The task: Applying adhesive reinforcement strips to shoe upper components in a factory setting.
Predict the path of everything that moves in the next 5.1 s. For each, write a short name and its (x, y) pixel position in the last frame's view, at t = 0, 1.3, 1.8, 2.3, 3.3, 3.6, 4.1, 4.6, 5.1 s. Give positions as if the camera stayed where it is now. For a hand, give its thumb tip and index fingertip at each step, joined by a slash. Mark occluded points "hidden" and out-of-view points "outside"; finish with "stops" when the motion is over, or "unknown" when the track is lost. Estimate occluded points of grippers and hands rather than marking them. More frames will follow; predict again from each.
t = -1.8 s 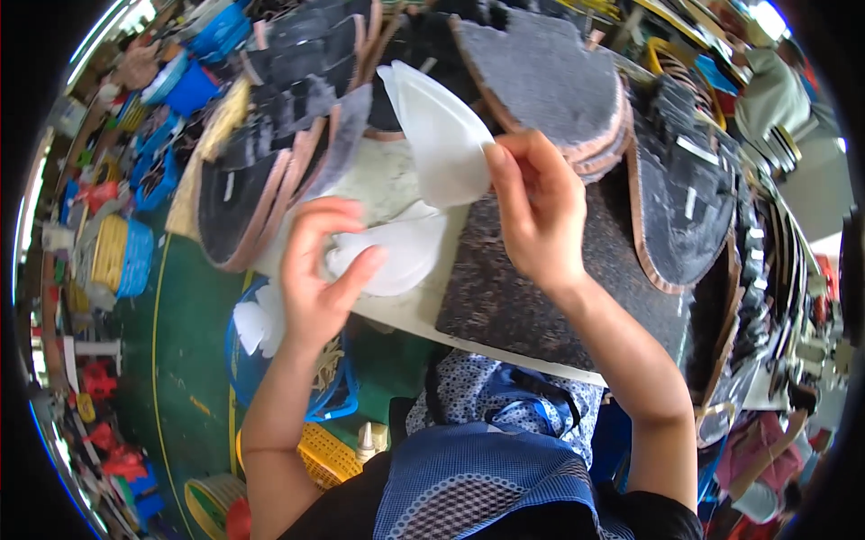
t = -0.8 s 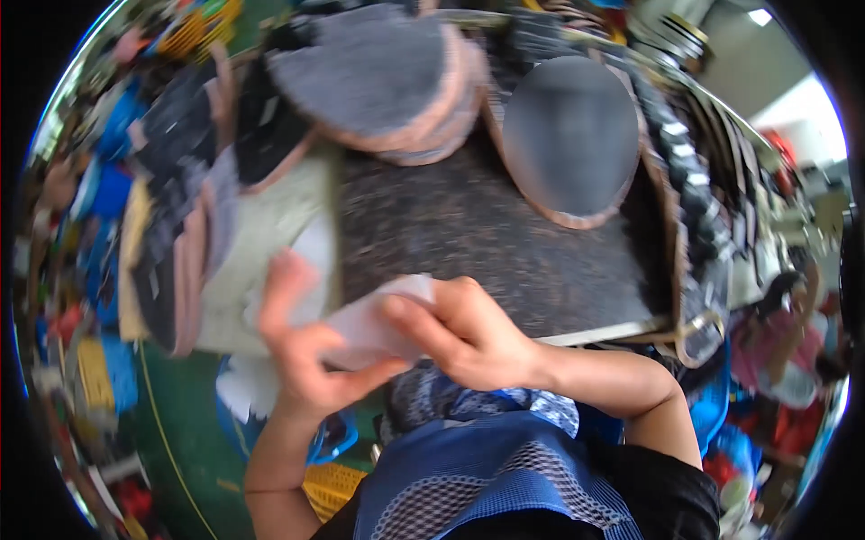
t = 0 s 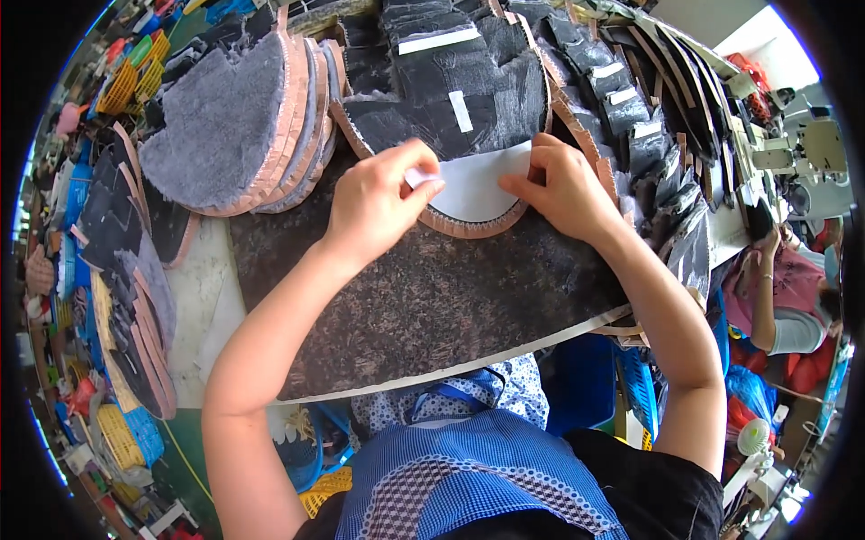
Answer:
white crescent reinforcement strip: (476, 185) (447, 314) (436, 377) hidden hidden hidden hidden hidden hidden
black shoe upper with grey fur lining: (453, 119) (445, 230) (388, 285) (398, 313) (398, 325) (251, 212) (222, 111) stops
bundle of black shoe uppers: (629, 128) (629, 128) (629, 128) (629, 128) (629, 128) (629, 128) (629, 128) (626, 168) (687, 197)
left hand: (437, 185)/(427, 173) (415, 148)/(386, 114) (339, 259)/(326, 232) (323, 283)/(331, 261) (345, 278)/(340, 247) (133, 138)/(134, 94) (213, 174)/(214, 139) (599, 102)/(564, 53) (701, 191)/(714, 104)
right hand: (506, 182)/(531, 181) (493, 159)/(491, 153) (389, 221)/(386, 215) (400, 244)/(386, 232) (471, 320)/(512, 295) (318, 197)/(333, 173) (582, 172)/(593, 139) (679, 237)/(681, 177) (689, 282)/(712, 260)

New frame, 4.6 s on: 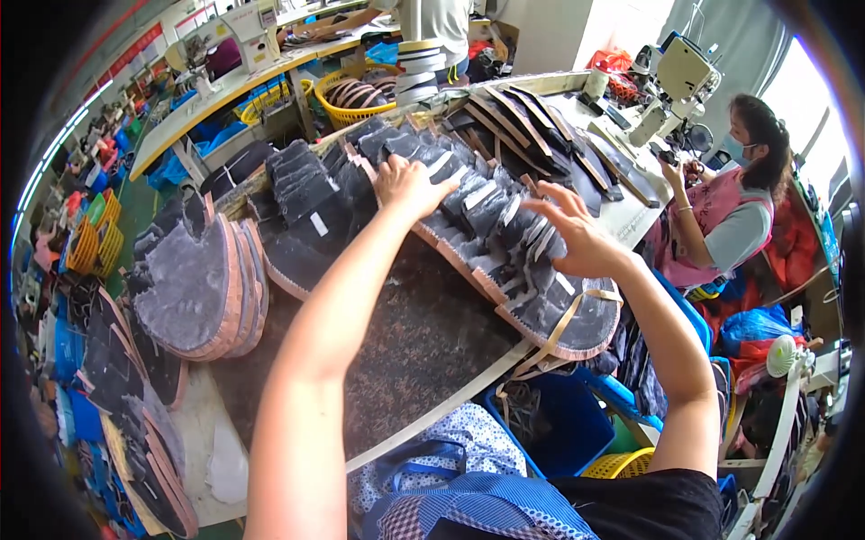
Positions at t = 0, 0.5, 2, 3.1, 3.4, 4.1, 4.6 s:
bundle of black shoe uppers: (493, 229) (517, 230) (309, 271) stops
white crescent reinforcement strip: hidden hidden (233, 463) (225, 455) (226, 457) (296, 445) (352, 374)
left hand: (449, 190)/(412, 164) (514, 219)/(491, 148) (265, 490)/(252, 482) (228, 460)/(197, 449) (232, 465)/(194, 453) (278, 505)/(263, 463) (316, 379)/(309, 376)
right hand: (559, 258)/(532, 211) (570, 289)/(574, 260) (248, 452)/(241, 439) (226, 454)/(237, 439) (225, 456)/(233, 438) (343, 421)/(347, 426) (379, 369)/(399, 366)

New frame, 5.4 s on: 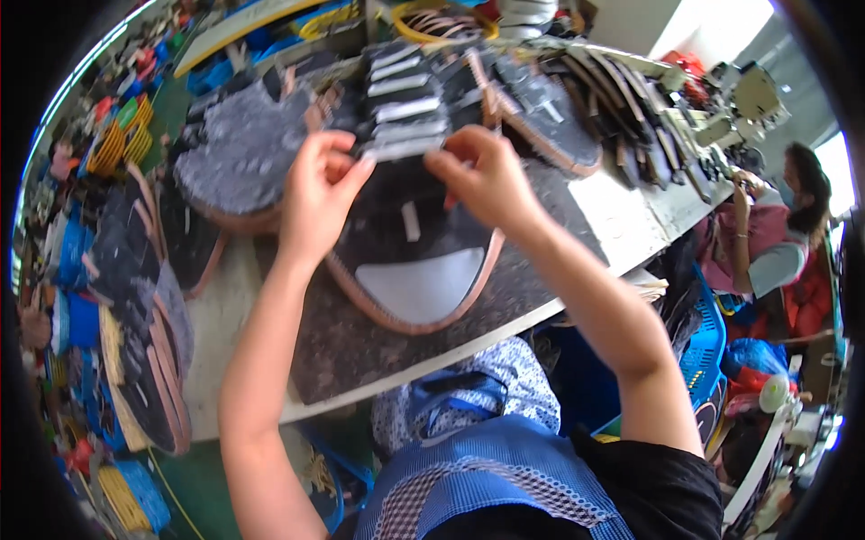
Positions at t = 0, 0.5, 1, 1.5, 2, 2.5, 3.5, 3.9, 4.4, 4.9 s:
white crescent reinforcement strip: (422, 288) (458, 342) (414, 387) (414, 385) hidden hidden hidden hidden hidden hidden
black shoe upper with grey fur lining: (412, 229) (432, 288) (355, 328) (366, 333) (393, 360) (387, 355) (255, 158) stops
white crescent reinforcement strip: hidden hidden hidden hidden hidden hidden hidden (255, 361) (241, 340) (425, 399)
left hand: (370, 168)/(353, 150) (362, 238)/(345, 211) (310, 299)/(294, 274) (311, 332)/(313, 311) (318, 319)/(314, 314) (328, 334)/(318, 307) (211, 258)/(202, 240) (255, 389)/(249, 380) (271, 389)/(260, 374) (406, 420)/(400, 412)
right hand: (433, 163)/(447, 163) (445, 223)/(444, 233) (345, 266)/(340, 262) (373, 285)/(368, 282) (453, 338)/(467, 354) (463, 347)/(474, 312) (414, 213)/(397, 187) (272, 363)/(263, 344) (251, 317)/(255, 311) (454, 380)/(459, 382)

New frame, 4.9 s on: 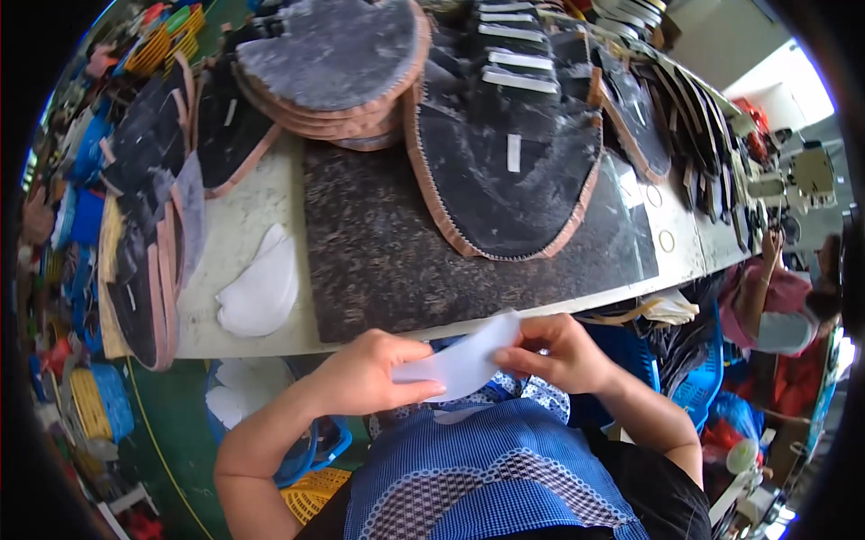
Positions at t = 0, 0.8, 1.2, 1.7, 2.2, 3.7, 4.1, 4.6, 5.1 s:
white crescent reinforcement strip: (462, 362) (512, 228) (510, 253) (467, 340) (468, 326) hidden hidden hidden hidden
black shoe upper with grey fur lining: (510, 158) (510, 158) (519, 189) (422, 246) (425, 274) (344, 56) (325, 60) stops
white crescent reinforcement strip: hidden hidden hidden hidden hidden hidden (250, 298) (252, 302) (235, 269)
left hand: (436, 381)/(429, 370) (467, 235)/(479, 218) (500, 122)/(477, 88) (383, 187)/(377, 165) (368, 241)/(378, 216) (166, 147)/(164, 124) (265, 336)/(248, 325) (270, 330)/(256, 330) (269, 334)/(255, 333)
right hand: (501, 347)/(502, 351) (538, 250)/(536, 239) (560, 131)/(556, 142) (438, 172)/(427, 174) (442, 209)/(439, 202) (395, 31)/(434, 9) (286, 329)/(273, 303) (284, 309)/(273, 284) (267, 250)/(265, 241)

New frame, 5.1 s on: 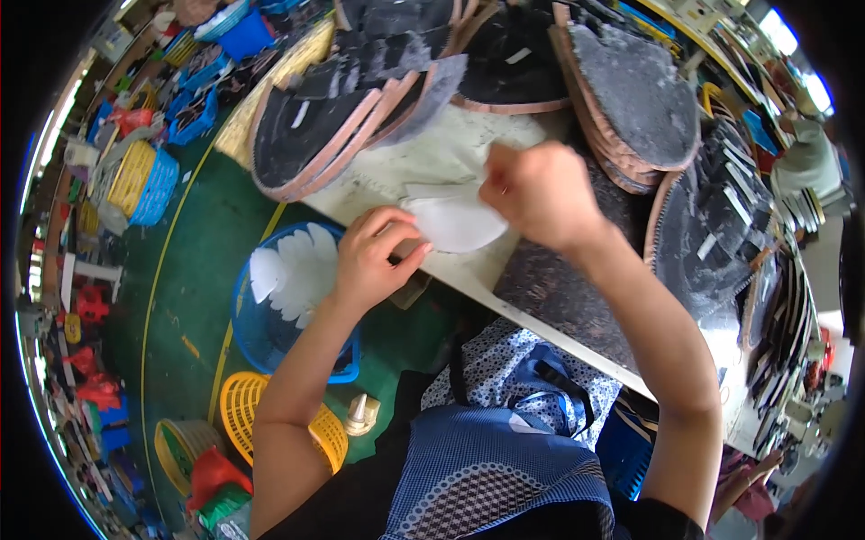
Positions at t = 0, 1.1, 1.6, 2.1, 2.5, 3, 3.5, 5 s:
white crescent reinforcement strip: (466, 175) (669, 289) (675, 291) (663, 333) (585, 369) (605, 381) hidden hidden
black shoe upper with grey fur lining: (704, 248) (704, 248) (704, 248) (709, 295) (602, 286) (592, 322) (592, 326) (646, 94)
left hand: (428, 248)/(418, 237) (657, 276)/(643, 263) (690, 230)/(702, 204) (713, 233)/(718, 198) (614, 238)/(605, 221) (581, 258)/(605, 253) (590, 251)/(595, 242) (423, 243)/(416, 214)
right hand: (505, 186)/(505, 177) (683, 304)/(681, 322) (727, 264)/(728, 261) (746, 276)/(742, 268) (644, 248)/(642, 241) (644, 283)/(639, 266) (647, 358)/(633, 378) (478, 251)/(482, 223)

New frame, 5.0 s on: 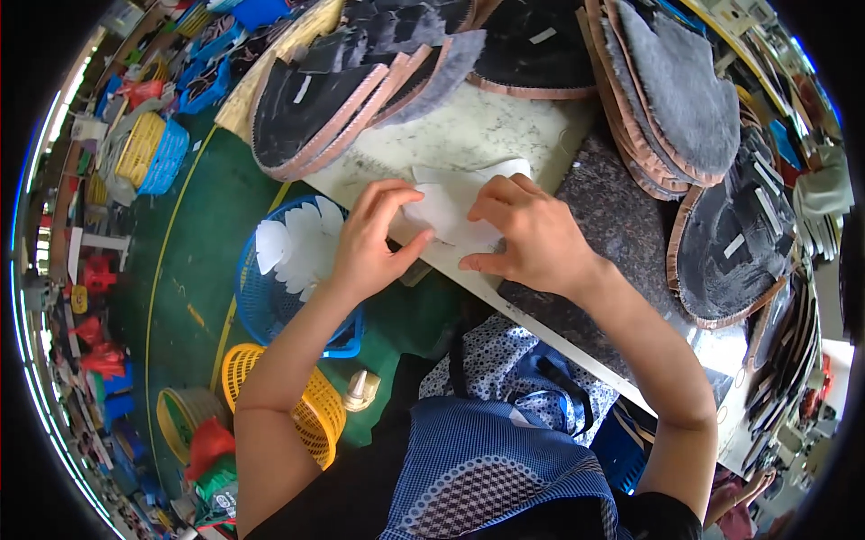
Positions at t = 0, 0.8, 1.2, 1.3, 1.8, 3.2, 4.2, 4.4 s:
white crescent reinforcement strip: (453, 209) (458, 193) (599, 231) (588, 249) (608, 330) (657, 356) (635, 403) (647, 374)
left hand: (423, 232)/(416, 202) (430, 236)/(414, 193) (565, 256)/(573, 232) (576, 258)/(587, 230) (604, 308)/(616, 283) (625, 354)/(633, 320) (640, 371)/(648, 364) (644, 337)/(639, 331)
right hand: (481, 246)/(487, 216) (515, 181)/(516, 180) (570, 295)/(583, 276) (591, 309)/(612, 288) (625, 308)/(642, 295) (672, 382)/(662, 360) (656, 373)/(670, 368) (724, 374)/(721, 371)

